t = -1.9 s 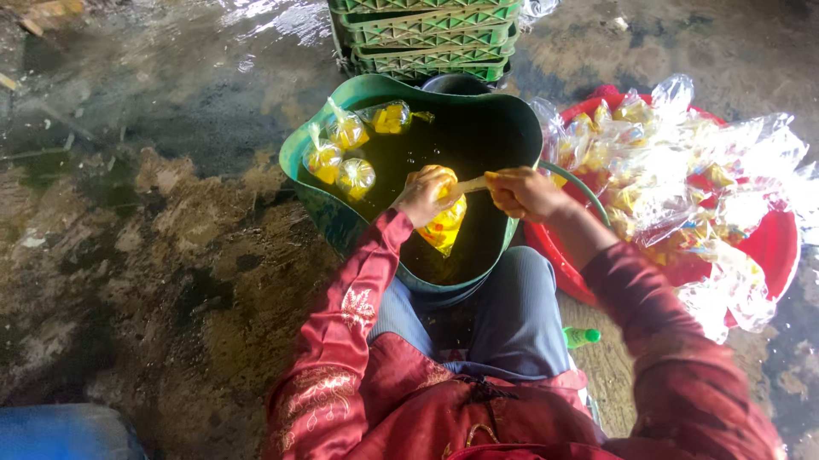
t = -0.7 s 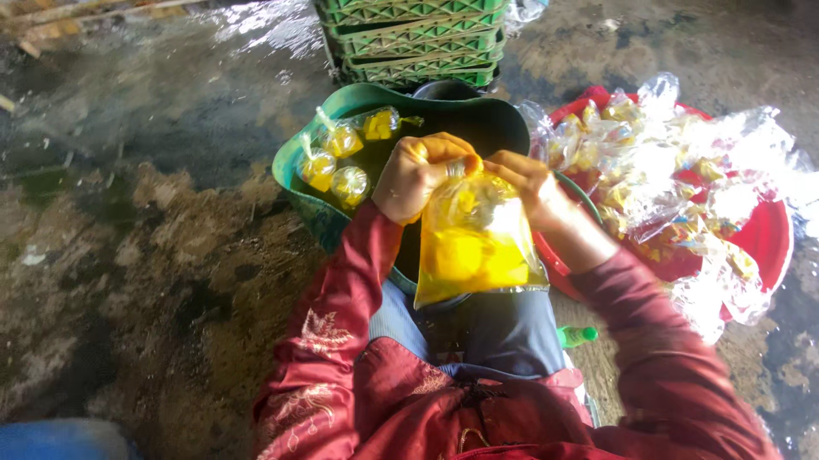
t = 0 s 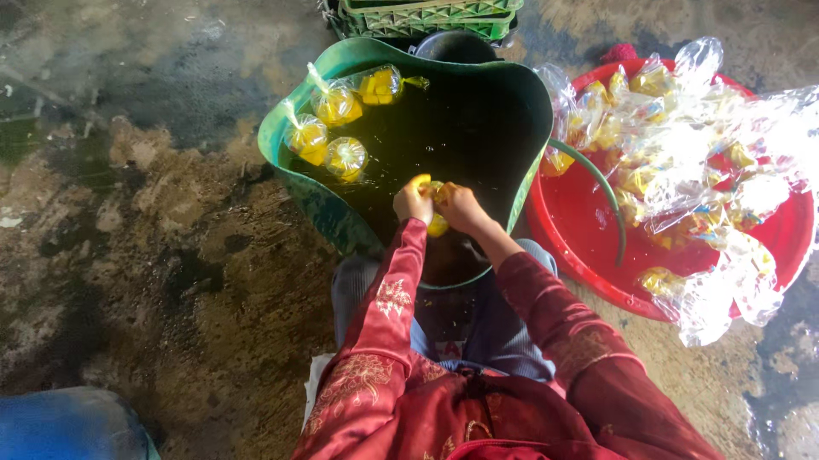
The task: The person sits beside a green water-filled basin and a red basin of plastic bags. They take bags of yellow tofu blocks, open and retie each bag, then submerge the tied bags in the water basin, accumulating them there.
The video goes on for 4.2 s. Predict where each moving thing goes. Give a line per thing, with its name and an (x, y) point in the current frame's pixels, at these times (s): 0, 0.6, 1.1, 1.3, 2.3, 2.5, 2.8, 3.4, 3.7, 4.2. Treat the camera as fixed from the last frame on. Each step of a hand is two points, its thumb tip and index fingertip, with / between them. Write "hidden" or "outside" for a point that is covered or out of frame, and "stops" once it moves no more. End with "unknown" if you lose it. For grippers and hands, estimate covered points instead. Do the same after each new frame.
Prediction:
clear plastic bag of yellow tofu: (435, 215) (427, 198) (428, 191) (422, 190) (433, 200) (433, 197) (439, 195) (436, 222) (377, 215) (377, 215)
left hand: (430, 180)/(427, 169) (431, 191)/(428, 186) (429, 187)/(425, 173) (426, 187)/(419, 171) (426, 185)/(425, 169) (433, 186)/(436, 176) (441, 197)/(443, 192) (427, 209)/(431, 195) (396, 242)/(390, 219) (379, 248)/(378, 241)
right hand: (426, 199)/(432, 192) (425, 197)/(418, 184) (428, 190)/(427, 187) (424, 191)/(426, 189) (437, 173)/(429, 205) (429, 192)/(424, 200) (425, 196)/(422, 202) (441, 207)/(444, 213) (588, 256)/(585, 252) (715, 334)/(697, 343)

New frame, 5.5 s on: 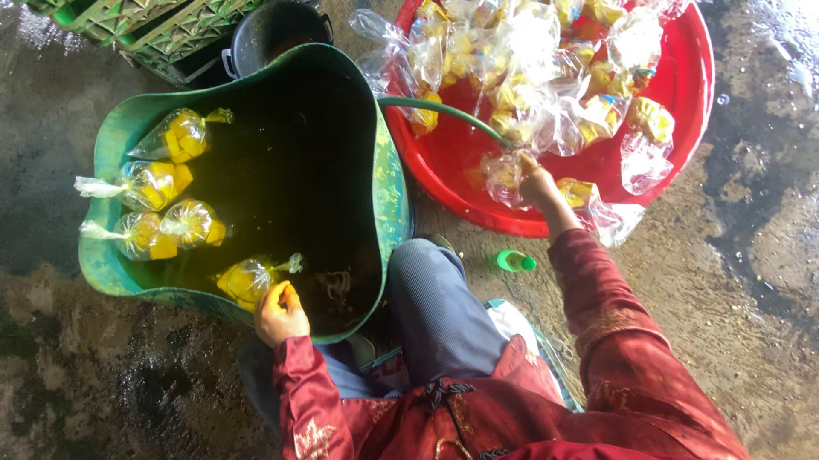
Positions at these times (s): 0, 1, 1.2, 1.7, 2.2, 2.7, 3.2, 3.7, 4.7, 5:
clear plastic bag of yellow tofu: (502, 179) (502, 174) (508, 170) (540, 151) (530, 182) (541, 208) (577, 178) (638, 209) (526, 167) (486, 181)
left hand: (289, 287)/(286, 282) (296, 276)/(293, 272) (295, 270)/(291, 265) (536, 250)/(550, 230) (484, 161)/(536, 125) (474, 181)/(537, 161) (497, 167)/(566, 149) (618, 186)/(643, 155) (521, 173)/(532, 167) (482, 183)/(486, 172)
right hand: (507, 185)/(513, 146) (531, 150)/(531, 162) (526, 147)/(524, 149) (575, 66)/(575, 64) (733, 169)/(718, 163) (666, 241)/(661, 233) (671, 223)/(680, 197) (703, 223)/(647, 179) (558, 146)/(535, 146) (498, 178)/(499, 172)

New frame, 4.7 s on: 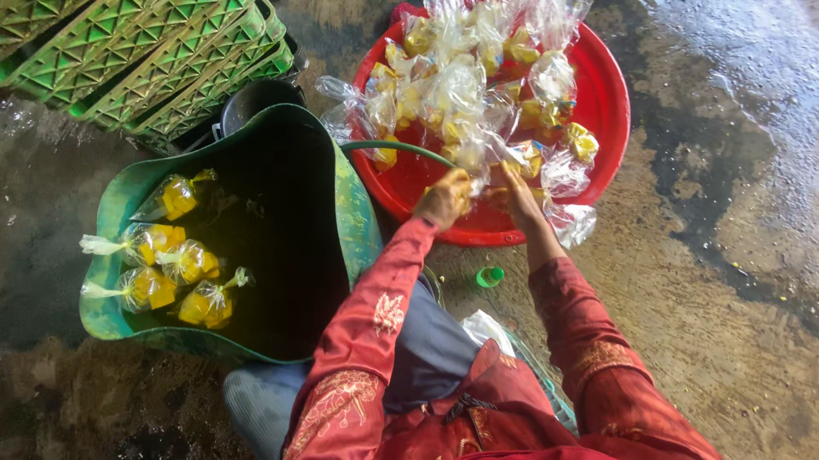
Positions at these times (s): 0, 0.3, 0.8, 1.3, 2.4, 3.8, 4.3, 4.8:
clear plastic bag of yellow tofu: (475, 183) (445, 202) (443, 211) (443, 193) (475, 216) (469, 83) (264, 235) (310, 282)
left hand: (469, 188)/(478, 182) (443, 204)/(445, 195) (442, 220)/(441, 219) (437, 159)/(435, 161) (422, 205)/(448, 197) (337, 101)/(339, 104) (283, 221)/(292, 216) (287, 275)/(294, 273)
right hand: (497, 161)/(482, 165) (454, 197)/(454, 191) (442, 215)/(445, 211) (452, 184)/(455, 167) (614, 229)/(611, 214) (494, 85)/(467, 77) (281, 182)/(275, 182) (309, 259)/(308, 262)

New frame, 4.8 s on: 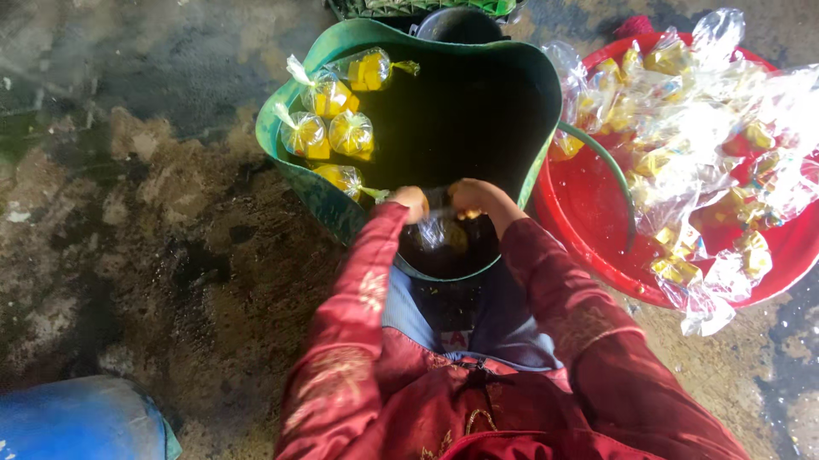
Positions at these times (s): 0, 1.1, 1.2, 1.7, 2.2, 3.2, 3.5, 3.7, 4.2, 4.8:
clear plastic bag of yellow tofu: (438, 227) (431, 189) (428, 183) (444, 208) (435, 211) (526, 354) (471, 250) (452, 204) (440, 194) (440, 182)
left hand: (421, 208)/(426, 211) (427, 129)/(432, 105) (427, 117)/(424, 81) (451, 106)/(437, 94) (454, 156)/(450, 145) (506, 185)/(514, 185) (465, 156)/(454, 161) (449, 151)/(435, 158) (439, 167)/(433, 163) (434, 181)/(433, 169)
right hand: (452, 208)/(448, 210) (426, 147)/(435, 125) (420, 121)/(429, 107) (385, 114)/(384, 89) (483, 151)/(484, 146) (511, 212)/(513, 186) (500, 189)/(480, 167) (469, 182)/(463, 161) (434, 187)/(436, 178) (440, 182)/(438, 165)

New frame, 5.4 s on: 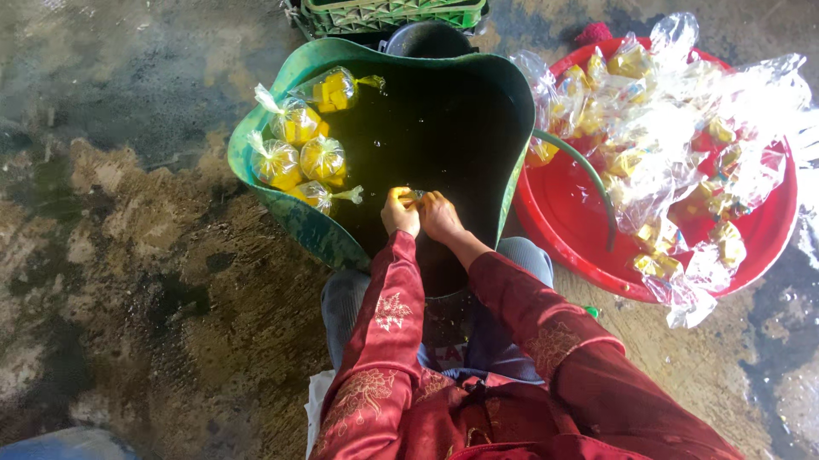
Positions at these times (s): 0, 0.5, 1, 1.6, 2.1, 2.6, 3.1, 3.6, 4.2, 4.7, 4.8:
clear plastic bag of yellow tofu: (417, 202) (411, 205) (424, 203) (456, 212) (434, 252) stops
clear plastic bag of yellow tofu: (657, 233) (657, 233) (657, 233) (657, 233) (657, 233) (656, 234) (578, 246) (569, 249) (600, 224) (705, 223) (678, 227)
left hand: (414, 195)/(407, 183) (404, 191)/(399, 176) (416, 189)/(414, 176) (435, 203)/(423, 194) (446, 211)/(443, 194) (615, 205)/(601, 200) (575, 240)/(578, 238) (559, 250)/(566, 230) (618, 186)/(633, 170) (652, 242)/(678, 251) (649, 239)/(675, 218)
right hand: (414, 199)/(417, 197) (413, 201)/(409, 194) (421, 186)/(418, 208) (415, 199)/(418, 196) (555, 180)/(560, 193) (677, 221)/(682, 217) (595, 243)/(595, 245) (561, 245)/(583, 228) (616, 204)/(618, 206) (796, 174)/(786, 174) (818, 224)/(815, 217)

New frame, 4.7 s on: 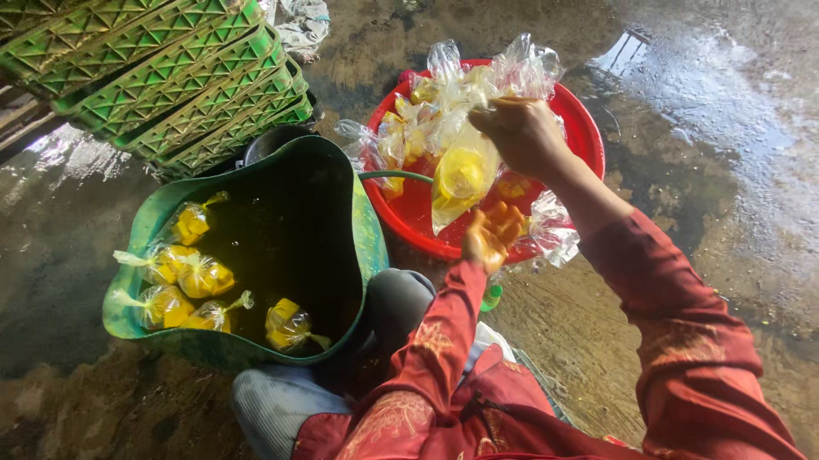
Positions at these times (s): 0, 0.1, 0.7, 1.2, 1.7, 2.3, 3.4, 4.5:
clear plastic bag of yellow tofu: (462, 176) (467, 187) (488, 244) (509, 229) (555, 208) (564, 176) (307, 208) (349, 307)
left hand: (481, 206)/(503, 202) (471, 205)/(479, 181) (461, 222)/(484, 214) (482, 214)/(499, 204) (526, 186)/(534, 172) (469, 205)/(464, 202) (296, 161)/(300, 155) (317, 305)/(321, 304)
right hand: (481, 118)/(480, 120) (510, 142)/(509, 138) (581, 257)/(573, 248) (589, 248)/(605, 245) (602, 213)/(575, 182) (613, 177)/(572, 154) (381, 150)/(357, 165) (330, 278)/(328, 280)

